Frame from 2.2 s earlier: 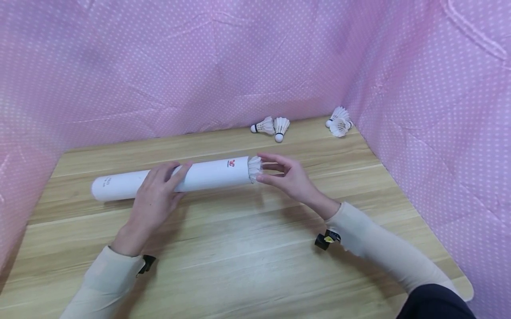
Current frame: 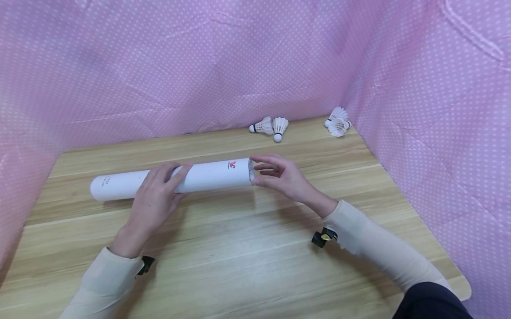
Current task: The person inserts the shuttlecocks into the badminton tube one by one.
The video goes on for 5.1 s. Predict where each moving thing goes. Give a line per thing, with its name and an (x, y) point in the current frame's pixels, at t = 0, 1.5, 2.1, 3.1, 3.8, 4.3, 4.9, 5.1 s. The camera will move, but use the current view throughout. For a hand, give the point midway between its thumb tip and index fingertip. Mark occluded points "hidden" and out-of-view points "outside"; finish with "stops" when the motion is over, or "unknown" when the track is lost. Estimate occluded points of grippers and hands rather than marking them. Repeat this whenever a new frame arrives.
white feather shuttlecock: (279, 128) (279, 128) (279, 128) (278, 130) (277, 135) (277, 135) (270, 145) (265, 151)
right hand: (250, 170) (260, 155) (280, 128) (279, 132) (280, 144) (280, 133) (278, 149) (273, 158)

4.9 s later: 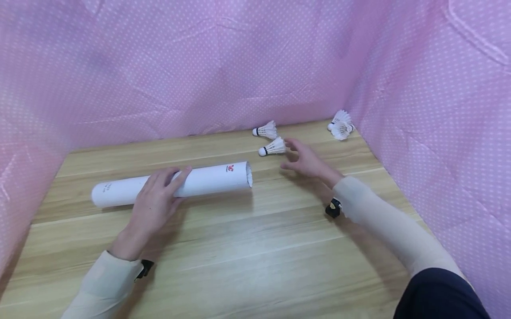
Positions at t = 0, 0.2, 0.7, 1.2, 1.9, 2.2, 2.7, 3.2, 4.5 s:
white feather shuttlecock: (273, 147) (269, 153) (269, 154) (269, 154) (268, 154) (268, 154) (270, 153) (274, 153) (277, 160)
right hand: (281, 151) (276, 160) (277, 161) (273, 155) (273, 155) (273, 154) (273, 153) (278, 153) (288, 159)

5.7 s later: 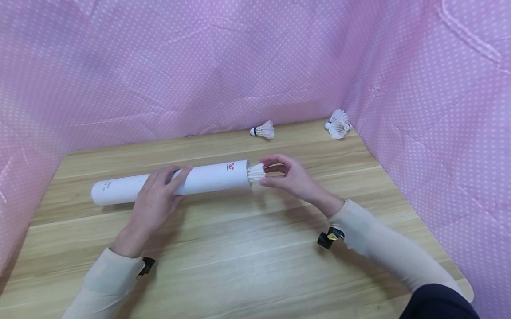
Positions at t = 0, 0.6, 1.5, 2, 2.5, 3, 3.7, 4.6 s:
right hand: (259, 172) (255, 170) (252, 174) (251, 173) (248, 172) (246, 174) (251, 170) (270, 142)

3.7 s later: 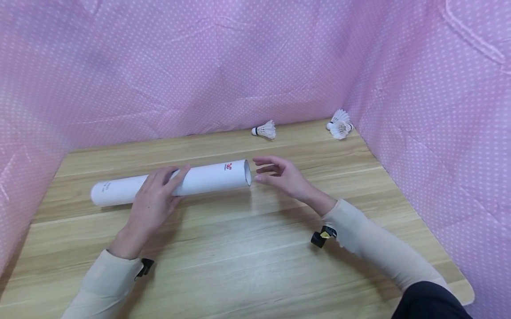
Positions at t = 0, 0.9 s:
right hand: (253, 169) (272, 142)

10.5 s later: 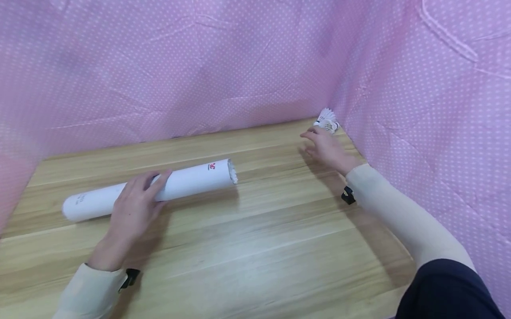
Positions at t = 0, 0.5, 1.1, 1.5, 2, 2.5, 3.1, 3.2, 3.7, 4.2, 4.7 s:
white badminton tube: (150, 191) (149, 189) (151, 189) (152, 190) (150, 189) (149, 188) (149, 187) (149, 187) (152, 186) (159, 185) (161, 184)
white feather shuttlecock: (330, 128) hidden hidden hidden hidden (325, 135) (316, 142) (311, 143) (280, 156) (255, 167) (246, 168)
left hand: (163, 189) (161, 189) (163, 189) (163, 190) (162, 188) (162, 187) (161, 186) (161, 186) (164, 186) (170, 186) (173, 186)
right hand: (303, 142) (323, 134) (324, 132) (324, 132) (326, 131) (323, 132) (314, 139) (311, 141) (291, 151) (263, 163) (248, 165)

